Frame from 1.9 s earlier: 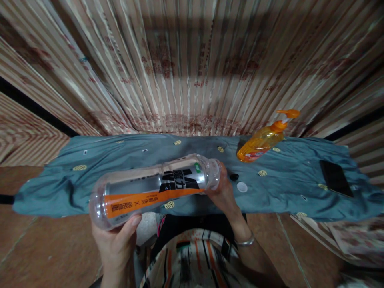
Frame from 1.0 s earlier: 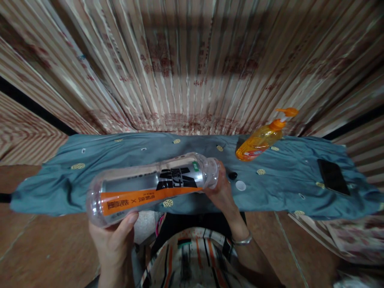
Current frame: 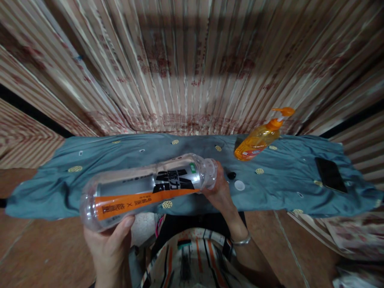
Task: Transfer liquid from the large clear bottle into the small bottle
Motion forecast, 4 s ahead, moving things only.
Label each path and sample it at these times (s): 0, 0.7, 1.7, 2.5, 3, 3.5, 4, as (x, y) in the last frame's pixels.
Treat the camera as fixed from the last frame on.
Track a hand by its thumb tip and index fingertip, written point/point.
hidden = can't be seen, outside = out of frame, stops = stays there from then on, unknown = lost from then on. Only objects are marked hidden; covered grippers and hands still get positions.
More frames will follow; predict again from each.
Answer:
left hand: (136, 208)/(115, 201) (135, 207)/(114, 196) (136, 207)/(112, 191) (136, 208)/(103, 187) (137, 207)/(110, 191) (137, 201)/(115, 189) (135, 204)/(111, 185)

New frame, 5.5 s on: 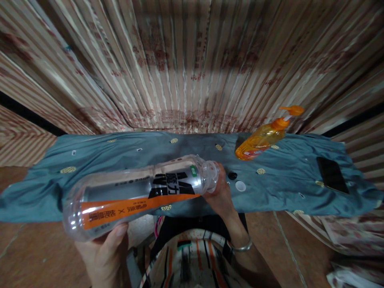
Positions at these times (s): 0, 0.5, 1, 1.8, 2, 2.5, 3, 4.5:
large clear bottle with orange and silver label: (139, 195) (140, 195) (140, 195) (140, 195) (140, 195) (141, 193) (146, 190) (145, 189)
left hand: (133, 213)/(92, 185) (133, 212)/(105, 200) (130, 211)/(106, 204) (130, 213)/(93, 196) (130, 213)/(101, 197) (131, 211)/(106, 195) (133, 208)/(116, 199) (128, 209)/(107, 189)

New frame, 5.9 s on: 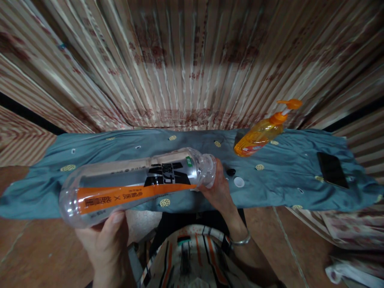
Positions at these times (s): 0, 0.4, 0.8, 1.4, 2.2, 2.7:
left hand: (124, 199)/(114, 196) (129, 201)/(110, 185) (123, 201)/(116, 194) (127, 200)/(110, 184) (129, 200)/(110, 185) (124, 203)/(108, 189)

